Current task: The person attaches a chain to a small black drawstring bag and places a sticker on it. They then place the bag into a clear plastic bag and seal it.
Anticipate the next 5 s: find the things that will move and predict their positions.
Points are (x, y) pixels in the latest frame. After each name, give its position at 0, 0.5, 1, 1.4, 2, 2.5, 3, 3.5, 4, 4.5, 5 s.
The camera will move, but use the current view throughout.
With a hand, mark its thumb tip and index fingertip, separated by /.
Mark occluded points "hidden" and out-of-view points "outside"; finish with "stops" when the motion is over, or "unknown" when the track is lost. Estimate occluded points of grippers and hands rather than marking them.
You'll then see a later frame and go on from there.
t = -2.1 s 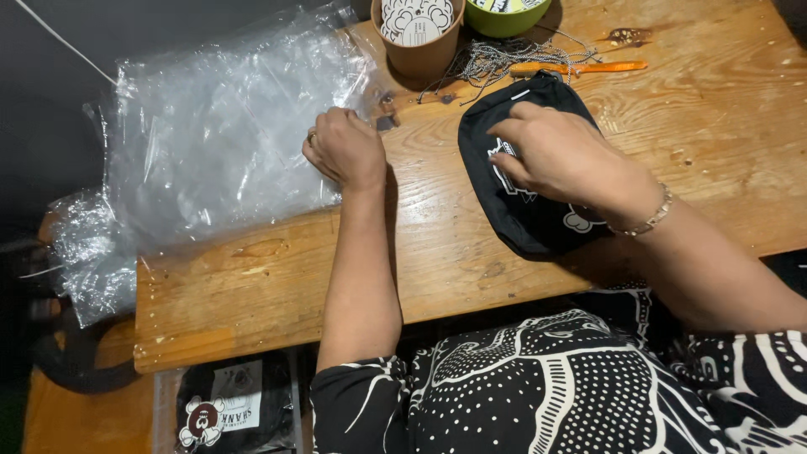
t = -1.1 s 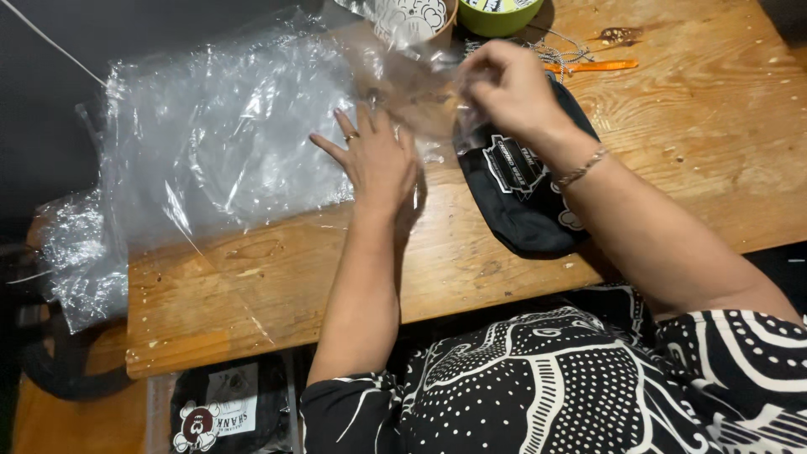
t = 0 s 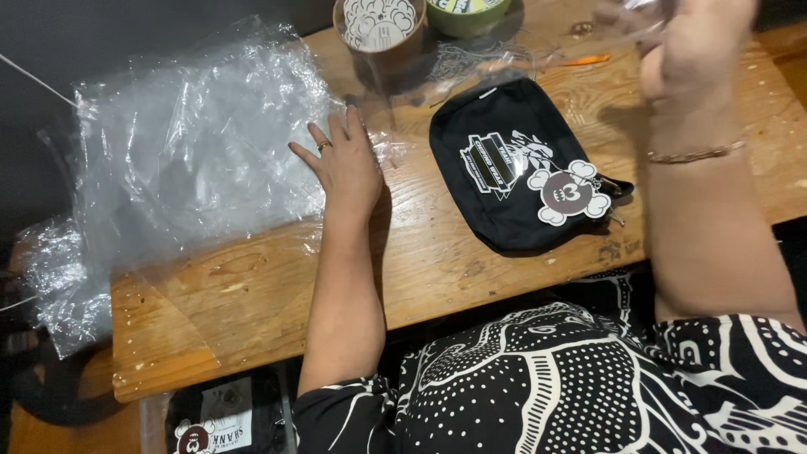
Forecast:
clear plastic bag: (517, 57) (603, 66) (550, 79) (489, 94) (461, 123) (459, 133) (457, 126) (456, 124) (456, 125) (452, 129) (450, 133)
left hand: (359, 159)/(352, 110) (482, 139)/(384, 69) (557, 203)/(523, 117) (392, 109)/(392, 96) (429, 197)/(413, 109) (462, 148)/(458, 140) (450, 133)/(451, 128) (480, 147)/(480, 150) (504, 170)/(485, 129) (469, 184)/(473, 196) (454, 218)/(455, 191)

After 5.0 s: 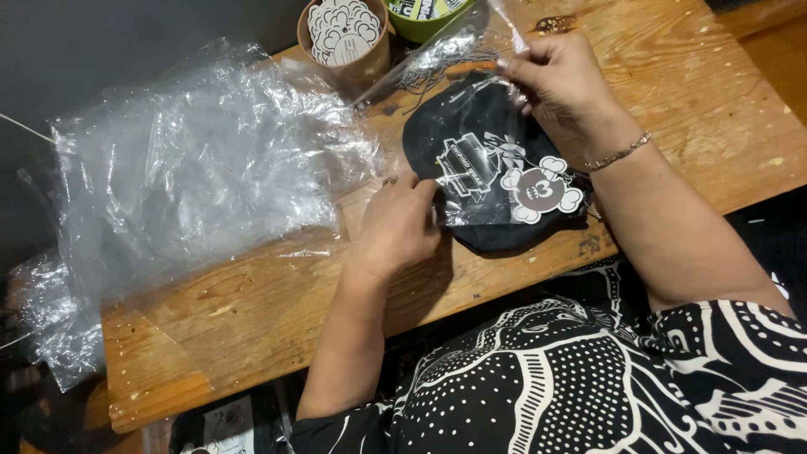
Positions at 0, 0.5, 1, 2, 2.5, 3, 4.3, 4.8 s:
black printed pouch with skull tag: (492, 164) (492, 164) (492, 164) (504, 157) (541, 139) (601, 98) (481, 141) (480, 139)
clear plastic bag: (422, 139) (395, 154) (394, 150) (388, 150) (389, 150) (394, 165) (376, 160) (378, 153)
left hand: (434, 222)/(433, 195) (464, 150)/(438, 141) (404, 138)/(406, 133) (413, 141)/(427, 137) (427, 144)/(436, 125) (450, 145)/(453, 128) (454, 139)/(423, 109) (466, 148)/(432, 111)
right hand: (494, 66)/(503, 78) (443, 118)/(437, 109) (476, 98)/(470, 86) (509, 140)/(524, 127) (567, 112)/(564, 89) (633, 63)/(637, 38) (510, 115)/(514, 115) (500, 33)/outside

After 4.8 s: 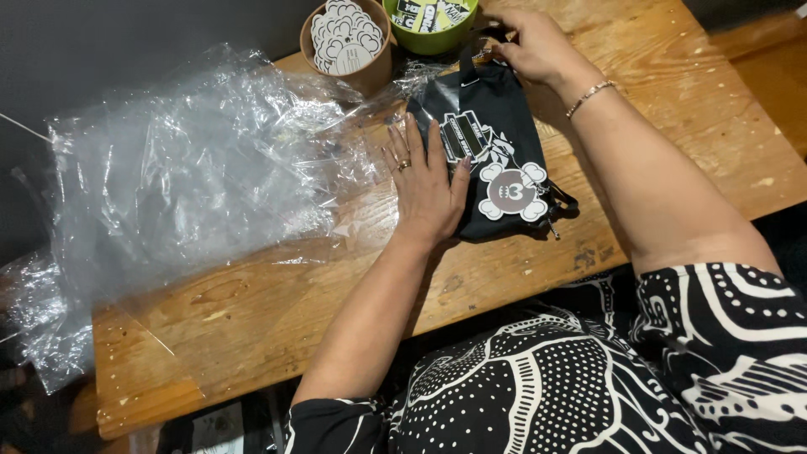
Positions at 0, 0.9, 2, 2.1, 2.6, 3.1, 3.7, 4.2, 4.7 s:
left hand: (465, 159)/(432, 122) (463, 162)/(432, 127) (464, 161)/(433, 126) (463, 162)/(433, 124) (459, 160)/(436, 125) (469, 168)/(454, 140) (459, 162)/(452, 162) (467, 156)/(448, 132) (469, 134)/(457, 132)
right hand: (501, 47)/(481, 8) (525, 50)/(525, 66) (525, 65)/(501, 99) (539, 52)/(497, 97) (472, 142)/(485, 66) (470, 128)/(476, 83) (470, 117)/(478, 84) (466, 108)/(477, 85) (465, 116)/(486, 85)

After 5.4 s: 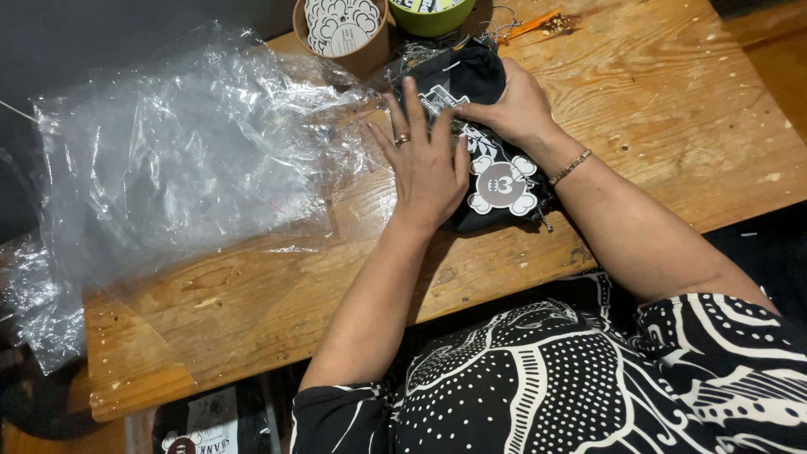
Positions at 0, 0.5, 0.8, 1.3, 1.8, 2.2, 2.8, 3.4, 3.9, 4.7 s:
black printed pouch with skull tag: (464, 139) (456, 145) (451, 150) (453, 148) (445, 157) (440, 153) (447, 147) (446, 150) (449, 153) (456, 143)
left hand: (464, 138)/(450, 108) (460, 134)/(409, 103) (459, 141)/(414, 105) (444, 146)/(412, 107) (446, 153)/(423, 115) (451, 148)/(429, 107) (440, 154)/(421, 144) (444, 158)/(427, 147) (452, 162)/(436, 148) (439, 210)/(419, 201)
right hand: (458, 109)/(480, 73) (454, 119)/(464, 88) (448, 126)/(459, 92) (452, 129)/(469, 87) (442, 133)/(472, 86) (445, 133)/(458, 95) (451, 127)/(464, 103) (452, 128)/(466, 114) (451, 127)/(465, 107) (463, 112)/(476, 91)

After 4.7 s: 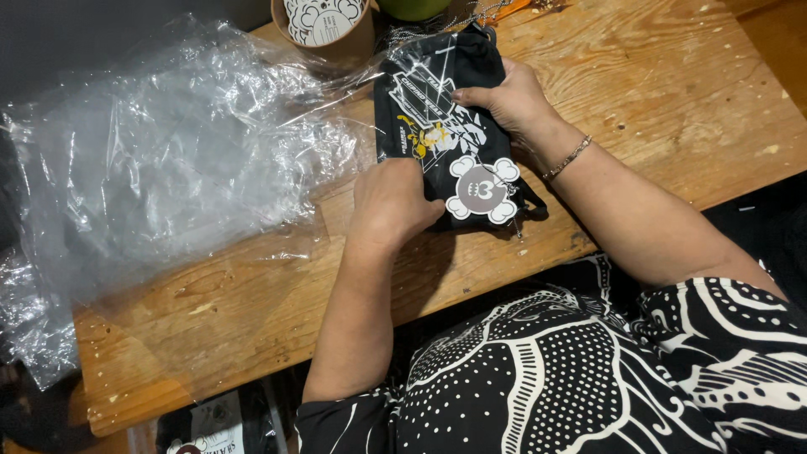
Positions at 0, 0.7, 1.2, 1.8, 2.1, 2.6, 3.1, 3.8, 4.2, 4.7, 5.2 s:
black printed pouch with skull tag: (448, 131) (455, 128) (449, 126) (445, 131) (443, 132) (443, 145) (449, 152) (449, 153) (448, 151) (448, 157) (439, 157)
clear plastic bag: (372, 136) (376, 134) (379, 134) (373, 139) (377, 137) (375, 144) (385, 148) (389, 148) (388, 150) (395, 154) (393, 156)
left hand: (433, 201)/(412, 194) (436, 186)/(419, 186) (436, 208)/(436, 206) (437, 120)/(404, 88) (453, 120)/(403, 82) (433, 85)/(406, 54) (398, 67)/(417, 70) (416, 38)/(423, 46) (422, 39)/(421, 51) (435, 37)/(441, 40) (460, 74)/(427, 44)
right hand: (453, 98)/(466, 75) (460, 93)/(474, 69) (459, 92)/(481, 65) (459, 92)/(486, 55) (452, 96)/(480, 55) (451, 111)/(459, 67) (448, 115)/(465, 75) (461, 90)/(471, 42) (469, 85)/(473, 48) (463, 93)/(468, 64) (471, 83)/(470, 66)

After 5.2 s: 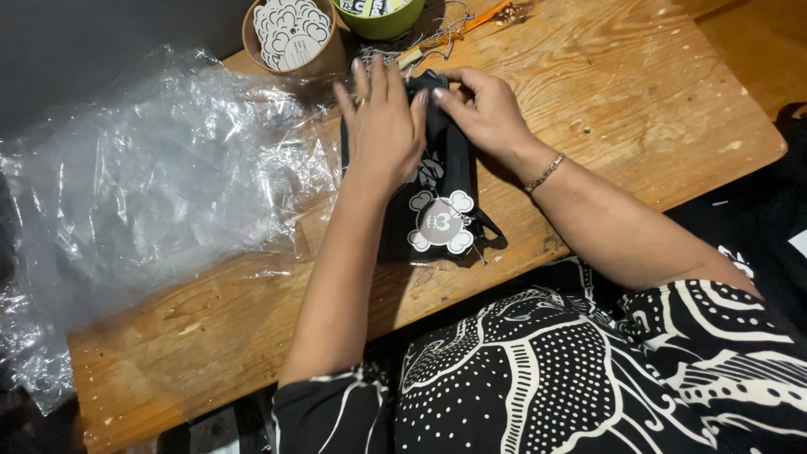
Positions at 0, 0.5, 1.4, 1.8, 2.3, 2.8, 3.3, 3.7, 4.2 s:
black printed pouch with skull tag: (414, 169) (403, 173) (399, 170) (397, 167) (394, 167) (393, 164) (382, 165) (381, 167) (362, 166)
clear plastic bag: (368, 170) (363, 176) (359, 174) (359, 172) (355, 174) (356, 171) (350, 172) (349, 174) (344, 172)
left hand: (424, 89)/(393, 62) (435, 138)/(398, 100) (408, 143)/(393, 113) (439, 169)/(396, 122) (443, 176)/(399, 120) (427, 194)/(396, 188) (430, 193)/(408, 208) (407, 141)/(374, 110) (421, 142)/(387, 112)
right hand: (439, 97)/(437, 79) (435, 106)/(435, 102) (468, 175)/(442, 136) (451, 181)/(436, 133) (467, 211)/(426, 91) (454, 216)/(425, 91) (441, 206)/(423, 85) (438, 177)/(419, 123) (425, 176)/(408, 150)

